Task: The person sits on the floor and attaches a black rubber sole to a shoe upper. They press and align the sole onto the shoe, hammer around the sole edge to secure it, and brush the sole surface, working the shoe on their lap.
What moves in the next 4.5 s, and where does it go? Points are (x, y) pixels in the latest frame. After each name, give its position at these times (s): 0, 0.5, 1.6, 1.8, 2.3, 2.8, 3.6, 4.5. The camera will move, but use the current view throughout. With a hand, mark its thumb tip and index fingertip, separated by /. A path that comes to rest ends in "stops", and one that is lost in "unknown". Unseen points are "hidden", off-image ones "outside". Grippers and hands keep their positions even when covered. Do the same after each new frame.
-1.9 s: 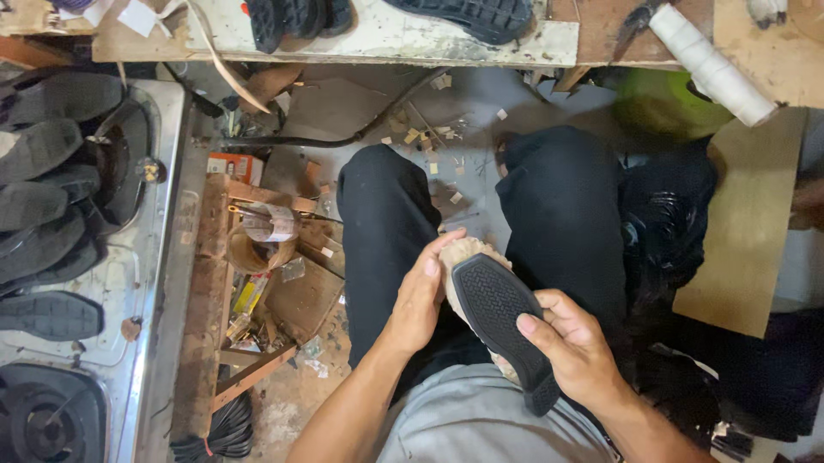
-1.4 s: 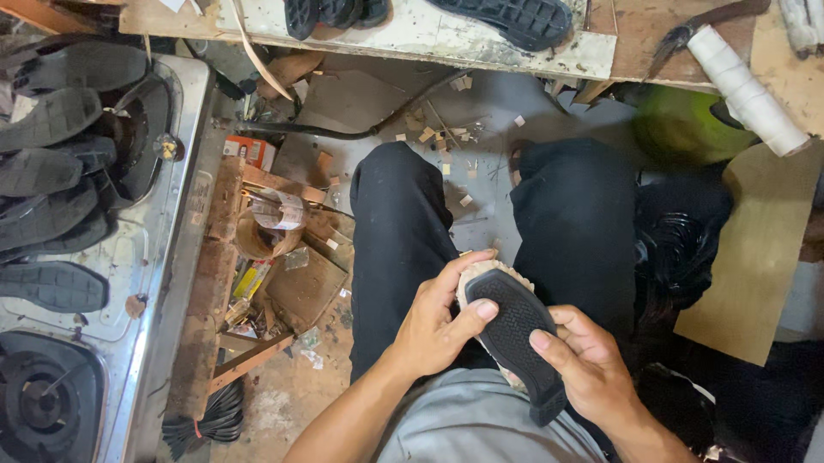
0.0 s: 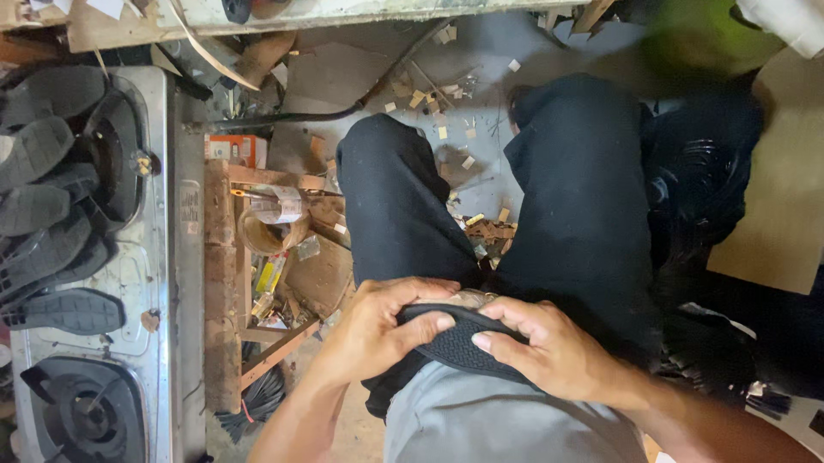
beige shoe with black rubber sole: (463, 334) (469, 339) (479, 329) (492, 252) (502, 245) (506, 240) (496, 263) (471, 281)
left hand: (437, 317)/(443, 298) (421, 330)/(425, 314) (442, 323)/(439, 304) (460, 285)/(451, 257) (500, 228)/(489, 197) (513, 202)/(495, 184) (495, 233)/(485, 192) (481, 299)/(472, 248)
right hand: (481, 343)/(474, 327) (525, 365)/(529, 348) (521, 334)/(526, 300) (533, 254)/(549, 201) (534, 228)/(537, 203) (538, 212)/(547, 191) (513, 259)/(524, 232) (490, 303)/(501, 283)

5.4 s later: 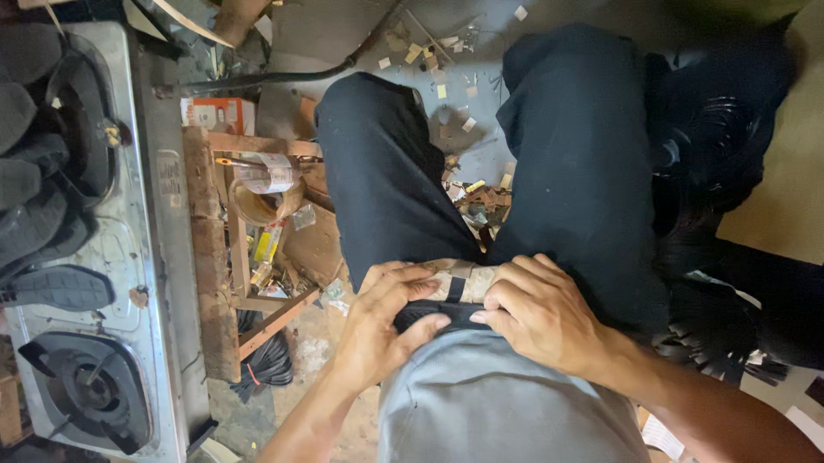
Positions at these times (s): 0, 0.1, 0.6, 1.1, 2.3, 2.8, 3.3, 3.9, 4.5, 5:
beige shoe with black rubber sole: (457, 296) (458, 293) (461, 288) (469, 284) (488, 322) (499, 271) (495, 241) (454, 285) (496, 297) (507, 281)
hammer with white wrapped handle: outside outside outside outside outside outside outside outside (691, 152) (623, 320)
left hand: (441, 321)/(432, 290) (446, 317)/(434, 291) (447, 319)/(437, 297) (446, 314)/(437, 291) (489, 356)/(509, 292) (481, 313)/(496, 229) (470, 204)/(428, 111) (431, 191)/(449, 163) (467, 171)/(483, 170) (501, 168)/(511, 171)
right hand: (475, 318)/(497, 309) (474, 312)/(497, 308) (489, 312)/(515, 296) (505, 302)/(531, 293) (537, 340)/(550, 319) (559, 278)/(530, 223) (509, 294)/(530, 228) (588, 155)/(596, 92) (673, 114)/(696, 31) (559, 296)/(563, 271)

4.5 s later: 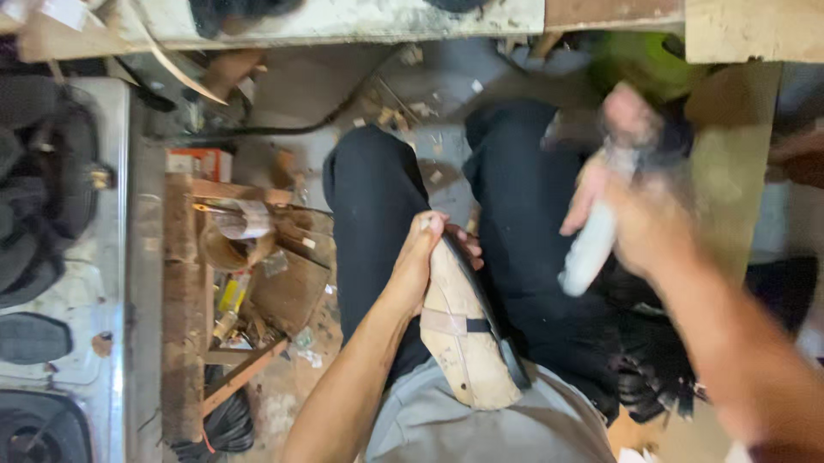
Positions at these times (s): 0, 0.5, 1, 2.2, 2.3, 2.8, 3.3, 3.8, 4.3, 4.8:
beige shoe with black rubber sole: (466, 328) (475, 313) (475, 318) (471, 312) (466, 296) (501, 337) (540, 367) (487, 262) (461, 235) (465, 246)
hammer with white wrapped handle: (610, 199) (574, 337) (565, 315) (559, 250) (563, 248) (613, 366) (614, 341) (584, 388) (541, 382) (551, 327)
left hand: (436, 216)/(449, 215) (464, 214)/(473, 216) (474, 223)/(479, 222) (511, 263)/(495, 210) (507, 261)/(493, 201) (515, 361)/(517, 306) (562, 408)/(563, 275) (480, 309)/(518, 284) (441, 252)/(501, 276) (448, 266)/(507, 286)
right hand: (590, 171)/(599, 113) (520, 324)/(522, 302) (527, 302)/(520, 285) (521, 229)/(513, 226) (538, 235)/(522, 222) (557, 368)/(549, 328) (568, 355)/(563, 302) (556, 362)/(580, 314) (503, 362)/(508, 333) (518, 316)/(519, 292)

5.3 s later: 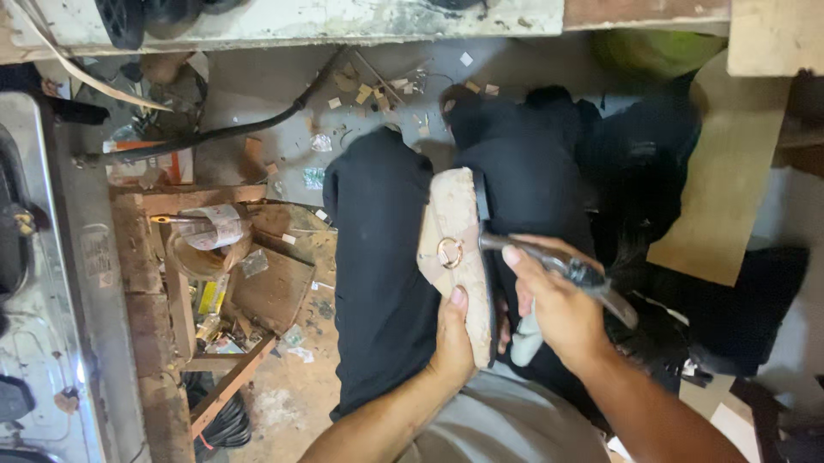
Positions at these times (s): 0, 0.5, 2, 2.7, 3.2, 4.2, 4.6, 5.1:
beige shoe with black rubber sole: (457, 260) (465, 306) (464, 282) (456, 411) (430, 325) (462, 282) (463, 272) (464, 262)
hammer with white wrapped handle: (551, 277) (575, 321) (578, 285) (592, 408) (520, 435) (583, 349) (586, 323) (583, 314)
left hand: (458, 289)/(499, 301) (442, 233)/(464, 212) (467, 252)/(466, 226) (467, 436)/(463, 380) (379, 324)/(440, 315) (467, 321)/(475, 294) (464, 312)/(476, 281) (472, 305)/(476, 268)
right hand: (518, 261)/(519, 273) (545, 302)/(527, 289) (540, 285)/(514, 267) (531, 442)/(526, 344) (496, 441)/(492, 398) (540, 343)/(528, 328) (542, 311)/(531, 310) (534, 310)/(523, 296)

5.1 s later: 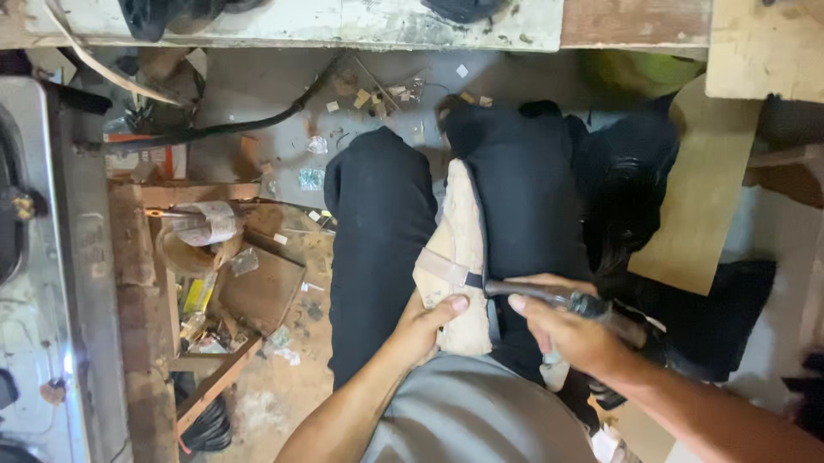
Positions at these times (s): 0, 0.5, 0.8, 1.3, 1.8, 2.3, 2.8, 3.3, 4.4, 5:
beige shoe with black rubber sole: (456, 264) (465, 247) (461, 207) (466, 201) (467, 199) (466, 207) (463, 205) (473, 210) stops
hammer with white wrapped handle: (566, 315) (511, 344) (519, 311) (502, 236) (554, 293) (661, 380) (596, 264) (679, 353) (591, 304) (544, 266)
left hand: (463, 305)/(467, 270) (413, 321)/(403, 237) (397, 238)/(392, 195) (397, 220)/(395, 181) (397, 213)/(396, 174) (396, 230)/(395, 189) (448, 251)/(438, 169) (444, 259)/(437, 181) (452, 249)/(462, 167) (449, 242)/(457, 170)
right hand: (521, 310)/(510, 297) (512, 364)/(514, 323) (534, 365)/(526, 313) (515, 286)/(521, 251) (521, 307)/(527, 268) (540, 311)/(547, 288) (545, 295)/(557, 260) (556, 299)/(565, 284) (563, 320)/(574, 291) (539, 311)/(552, 285)

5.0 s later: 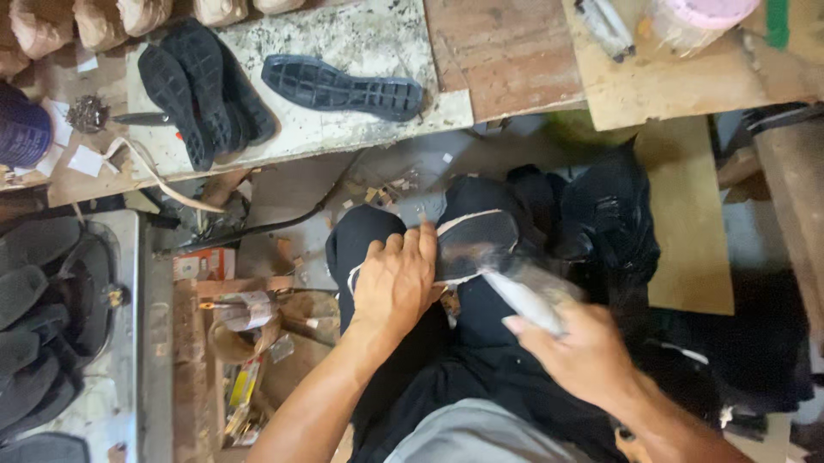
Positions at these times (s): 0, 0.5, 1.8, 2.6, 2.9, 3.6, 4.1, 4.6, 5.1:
beige shoe with black rubber sole: (440, 255) (445, 261) (444, 235) (421, 233) (430, 239) (429, 245) (450, 280) (453, 295) (452, 287)
hammer with white wrapped handle: (520, 293) (687, 250) (574, 344) (594, 369) (440, 285) (505, 309) (523, 97) (513, 77) (520, 89)
left hand: (432, 284)/(423, 222) (421, 270)/(420, 230) (430, 274)/(415, 225) (392, 275)/(363, 230) (394, 284)/(368, 239) (399, 291)/(369, 246) (408, 329)/(387, 308) (413, 344)/(392, 314) (427, 340)/(396, 294)
right hand: (524, 335)/(533, 310) (612, 296)/(619, 263) (505, 326)/(511, 303) (542, 343)/(537, 301) (457, 317)/(455, 286) (473, 322)/(474, 302) (522, 132)/(535, 91) (524, 129)/(528, 97) (500, 290)/(507, 246)

